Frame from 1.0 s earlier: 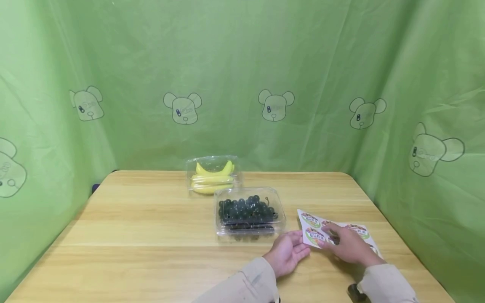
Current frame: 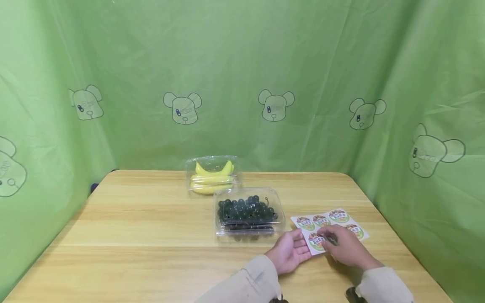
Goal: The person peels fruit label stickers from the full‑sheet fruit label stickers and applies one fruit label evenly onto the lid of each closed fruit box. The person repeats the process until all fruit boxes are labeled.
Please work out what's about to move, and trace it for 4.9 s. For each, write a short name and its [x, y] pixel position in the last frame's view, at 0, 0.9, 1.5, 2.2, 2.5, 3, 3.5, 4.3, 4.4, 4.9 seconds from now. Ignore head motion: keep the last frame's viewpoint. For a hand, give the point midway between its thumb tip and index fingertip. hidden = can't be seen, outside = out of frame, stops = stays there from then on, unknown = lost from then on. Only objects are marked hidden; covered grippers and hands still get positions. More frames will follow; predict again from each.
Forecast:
white sheet of fruit labels: [330, 231] [330, 230] [327, 229] [324, 226] [323, 225] [321, 224] stops

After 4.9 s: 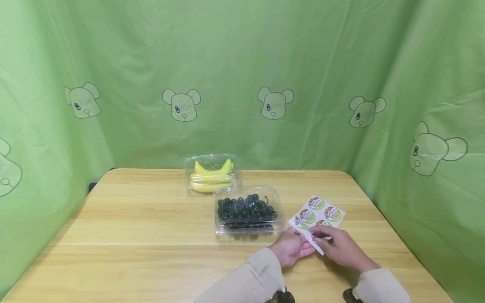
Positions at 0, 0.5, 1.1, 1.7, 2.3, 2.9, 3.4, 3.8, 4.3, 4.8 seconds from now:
oval fruit label sticker: hidden hidden hidden [317, 235] [318, 234] [321, 233] [323, 233] [326, 230] [328, 229] [331, 228]
right hand: [323, 235] [321, 237] [322, 239] [325, 238] [328, 235] [334, 233] [338, 230] [342, 227] [344, 224] [348, 222]

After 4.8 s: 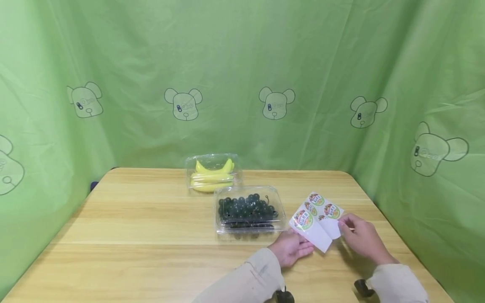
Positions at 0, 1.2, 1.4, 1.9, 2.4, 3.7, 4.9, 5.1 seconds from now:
left hand: [318, 231] [316, 233] [317, 233] [317, 234] [318, 233] [328, 233] [333, 228] [337, 231]

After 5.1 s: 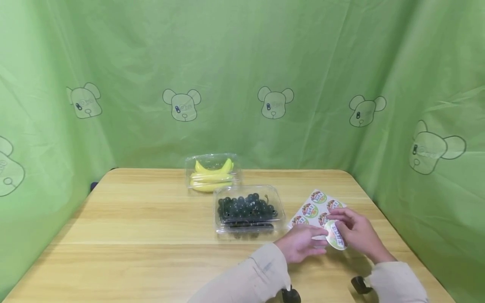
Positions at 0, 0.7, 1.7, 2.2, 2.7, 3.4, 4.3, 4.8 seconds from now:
oval fruit label sticker: [336, 235] [326, 222] [322, 219] [322, 217] [321, 216] [318, 210] [308, 206] [298, 204]
left hand: [336, 229] [329, 220] [327, 214] [325, 210] [324, 209] [321, 207] [309, 205] [299, 203]
right hand: [342, 215] [343, 215] [339, 212] [340, 212] [340, 211] [337, 208] [328, 203] [319, 202]

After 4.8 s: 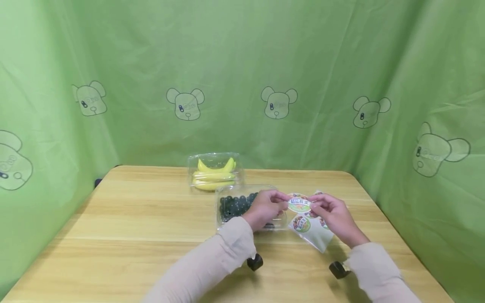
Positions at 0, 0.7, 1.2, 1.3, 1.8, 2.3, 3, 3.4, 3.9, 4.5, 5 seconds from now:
oval fruit label sticker: [299, 204] [284, 201] [274, 200] [271, 200] [266, 199] [260, 200] [256, 200] stops
left hand: [300, 203] [286, 199] [275, 198] [274, 198] [268, 198] [262, 199] [258, 198] [257, 198] [258, 199] stops
right hand: [321, 202] [306, 199] [294, 198] [292, 198] [287, 197] [281, 198] [276, 198] stops

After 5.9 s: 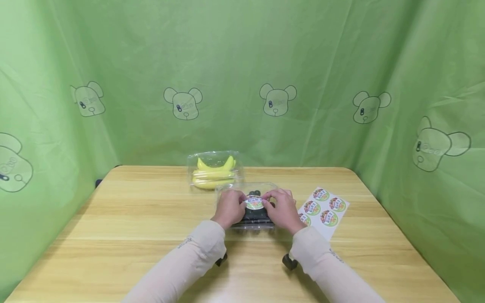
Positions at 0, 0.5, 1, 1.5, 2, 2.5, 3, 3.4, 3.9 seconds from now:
left hand: [258, 201] [258, 201] [259, 202] [259, 202] [258, 203] [260, 202] [261, 203] [261, 203] [253, 186]
right hand: [273, 200] [274, 199] [273, 198] [273, 199] [274, 199] [274, 198] [272, 199] [272, 199] [285, 187]

